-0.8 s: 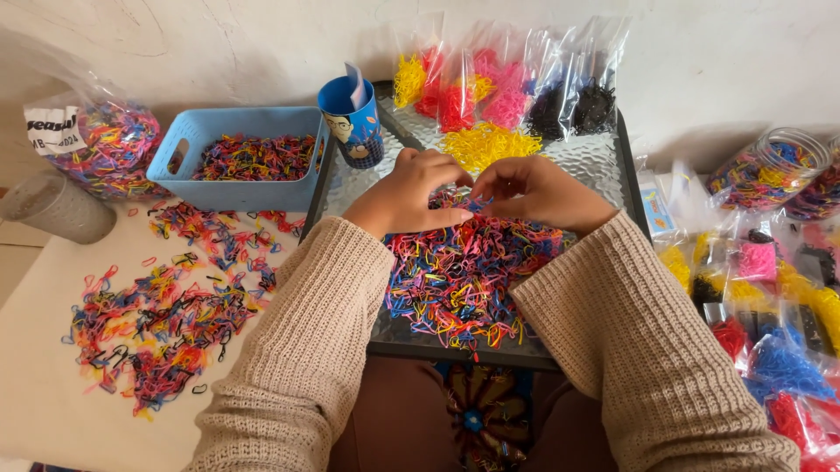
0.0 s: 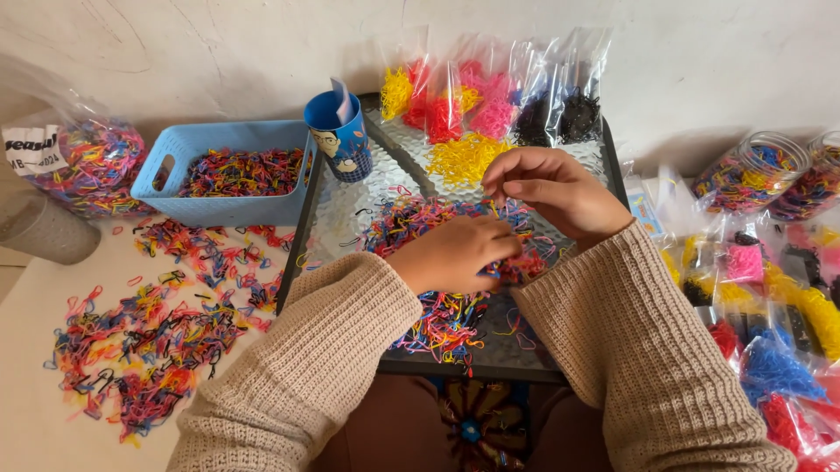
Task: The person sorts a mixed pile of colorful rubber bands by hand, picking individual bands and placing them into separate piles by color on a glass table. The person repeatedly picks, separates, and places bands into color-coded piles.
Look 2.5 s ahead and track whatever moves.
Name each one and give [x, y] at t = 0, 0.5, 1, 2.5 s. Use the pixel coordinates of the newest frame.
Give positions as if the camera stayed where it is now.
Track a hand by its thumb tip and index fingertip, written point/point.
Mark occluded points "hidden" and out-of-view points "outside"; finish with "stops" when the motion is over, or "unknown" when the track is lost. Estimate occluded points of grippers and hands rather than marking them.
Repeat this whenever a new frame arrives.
clump of mixed-color rubber bands: [512, 266] [449, 189] [430, 183] [426, 199]
left hand: [504, 279]/[519, 251] [465, 201]/[469, 176] [433, 198]/[447, 183] [439, 183]/[444, 179]
right hand: [507, 187]/[488, 181] [474, 185]/[464, 168] [466, 193]/[457, 174] [468, 203]/[455, 196]

